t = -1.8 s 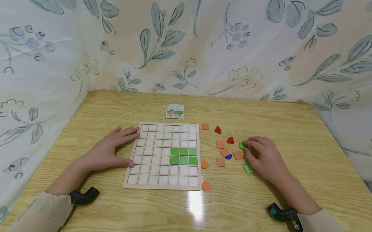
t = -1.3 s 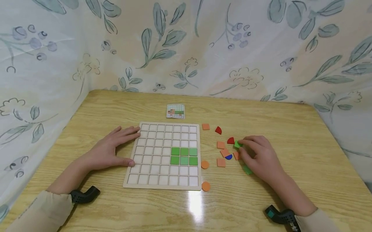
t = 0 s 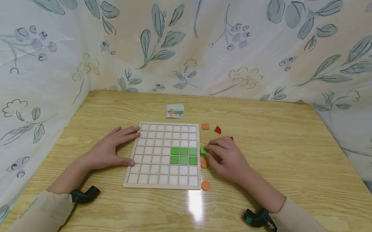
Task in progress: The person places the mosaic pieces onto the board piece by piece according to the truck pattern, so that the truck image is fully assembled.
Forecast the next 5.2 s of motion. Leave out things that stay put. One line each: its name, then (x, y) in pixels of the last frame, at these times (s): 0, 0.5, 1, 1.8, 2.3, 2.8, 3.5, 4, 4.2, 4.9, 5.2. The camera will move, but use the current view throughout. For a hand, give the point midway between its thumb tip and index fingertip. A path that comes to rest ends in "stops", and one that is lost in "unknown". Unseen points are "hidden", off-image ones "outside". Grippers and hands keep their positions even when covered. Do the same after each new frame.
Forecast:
bright green square tile: (204, 150) (187, 154) (173, 157) (164, 159) stops
right hand: (207, 152) (189, 157) (176, 160) (166, 162) (166, 161) (167, 161) (187, 159) (206, 159) (214, 160) (234, 168) (233, 171)

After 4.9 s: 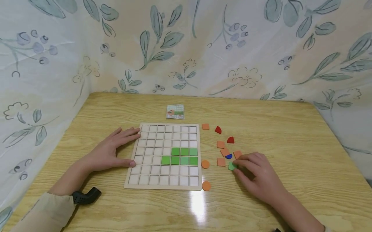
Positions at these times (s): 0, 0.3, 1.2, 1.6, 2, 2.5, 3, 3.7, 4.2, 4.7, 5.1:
light green square tile: (232, 166) (232, 166) (228, 165) (220, 165) (207, 164) (192, 160) (179, 158) (167, 151) stops
right hand: (234, 168) (234, 170) (230, 169) (222, 168) (209, 167) (193, 164) (180, 161) (167, 154) (167, 153) (168, 155) (177, 152)

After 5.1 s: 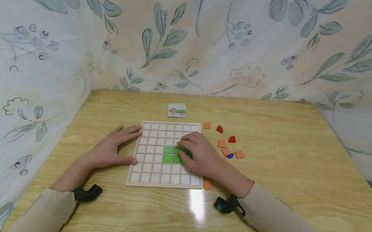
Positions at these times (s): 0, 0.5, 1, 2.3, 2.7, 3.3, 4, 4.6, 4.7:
orange square tile: (226, 151) (226, 151) hidden (226, 152) (226, 154) (226, 154) (212, 152) (186, 157) (183, 158)
right hand: (178, 150) (186, 148) (204, 148) (231, 154) (230, 155) (228, 157) (214, 156) (188, 161) (183, 162)

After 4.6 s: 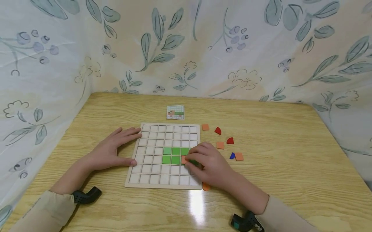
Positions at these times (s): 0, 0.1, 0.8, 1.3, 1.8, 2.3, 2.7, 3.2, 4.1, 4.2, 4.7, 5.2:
orange square tile: (185, 160) (182, 160) (169, 160) (160, 160) (157, 159) stops
right hand: (187, 164) (182, 165) (168, 163) (160, 163) (157, 163) (160, 163) (166, 165) (177, 166) (206, 164) (210, 164) (219, 166) (220, 167)

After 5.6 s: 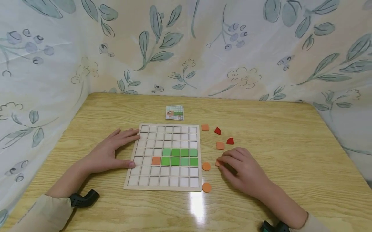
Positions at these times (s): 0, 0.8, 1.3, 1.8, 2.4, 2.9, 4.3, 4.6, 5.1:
orange square tile: (219, 163) (215, 159) (204, 159) (190, 158) (174, 157) (162, 153) (157, 151) stops
right hand: (220, 165) (214, 163) (204, 162) (189, 160) (173, 159) (161, 155) (157, 152) (165, 149) (176, 151)

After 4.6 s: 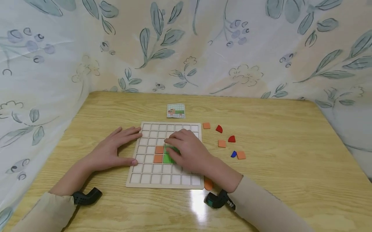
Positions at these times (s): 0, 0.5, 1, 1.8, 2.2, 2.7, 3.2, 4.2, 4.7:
orange square tile: (221, 144) (221, 144) (221, 144) (221, 144) (221, 144) (219, 143) (213, 144) (189, 142) (173, 142)
right hand: (167, 147) (178, 149) (193, 148) (221, 145) (223, 145) (221, 145) (214, 146) (189, 143) (172, 145)

